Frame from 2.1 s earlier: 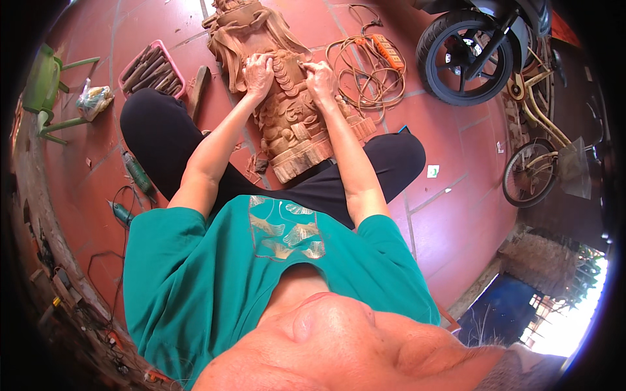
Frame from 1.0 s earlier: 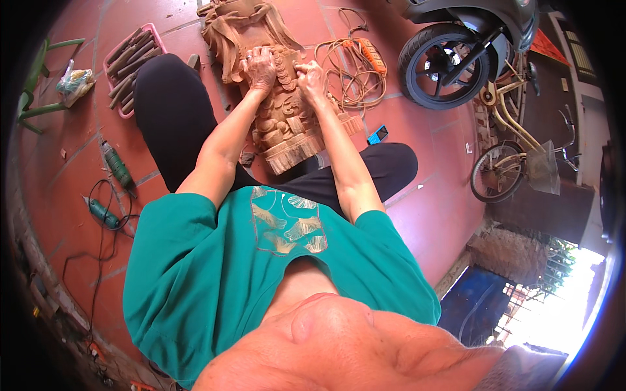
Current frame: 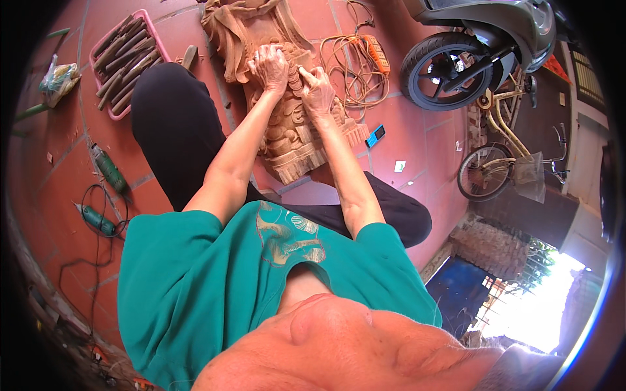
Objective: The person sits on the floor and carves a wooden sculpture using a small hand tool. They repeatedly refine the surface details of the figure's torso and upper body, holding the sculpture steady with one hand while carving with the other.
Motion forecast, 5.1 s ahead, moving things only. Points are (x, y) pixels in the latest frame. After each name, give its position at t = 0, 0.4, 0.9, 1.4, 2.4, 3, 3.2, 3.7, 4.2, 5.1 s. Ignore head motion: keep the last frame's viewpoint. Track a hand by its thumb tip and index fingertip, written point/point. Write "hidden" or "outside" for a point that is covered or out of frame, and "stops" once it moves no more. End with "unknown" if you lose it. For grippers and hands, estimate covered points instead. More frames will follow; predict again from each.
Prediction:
small carving tool: (299, 68) (301, 73) (292, 66) (293, 57) (294, 64) (296, 71) (295, 63) (300, 72) (301, 76) (306, 61)
right hand: (305, 77)/(300, 67) (306, 81)/(299, 73) (300, 74)/(294, 66) (298, 65)/(293, 58) (299, 70)/(294, 64) (302, 77)/(297, 73) (304, 70)/(298, 65) (312, 74)/(304, 70) (311, 76)/(305, 73) (309, 63)/(309, 62)

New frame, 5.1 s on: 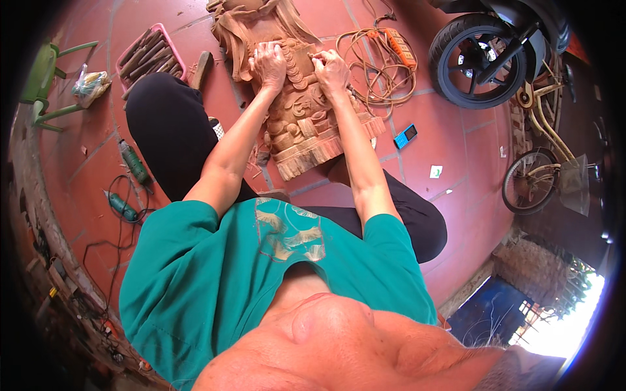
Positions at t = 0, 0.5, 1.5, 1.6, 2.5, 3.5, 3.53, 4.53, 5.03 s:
small carving tool: (312, 56) (307, 53) (309, 68) (308, 67) (312, 64) (312, 47) (312, 46) (314, 54) (312, 42)
right hand: (315, 58)/(317, 57) (310, 56)/(312, 55) (309, 69)/(310, 67) (310, 70)/(311, 68) (315, 66)/(316, 64) (313, 48)/(314, 47) (313, 47)/(315, 47) (316, 54)/(316, 54) (312, 44)/(314, 43)

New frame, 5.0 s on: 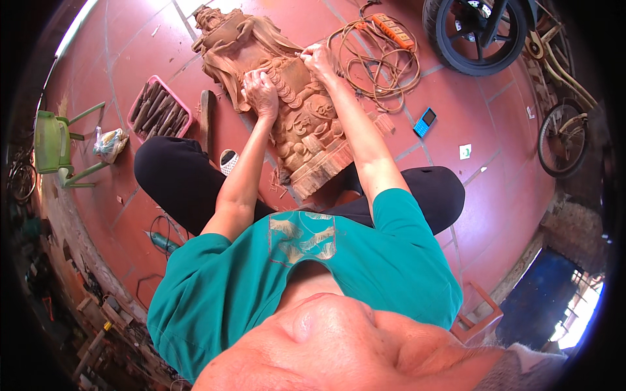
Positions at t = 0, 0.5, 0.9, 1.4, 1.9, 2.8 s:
right hand: (300, 56)/(302, 54) (301, 56)/(303, 55) (304, 67)/(305, 65) (302, 57)/(304, 56) (304, 54)/(306, 53) (308, 67)/(311, 66)

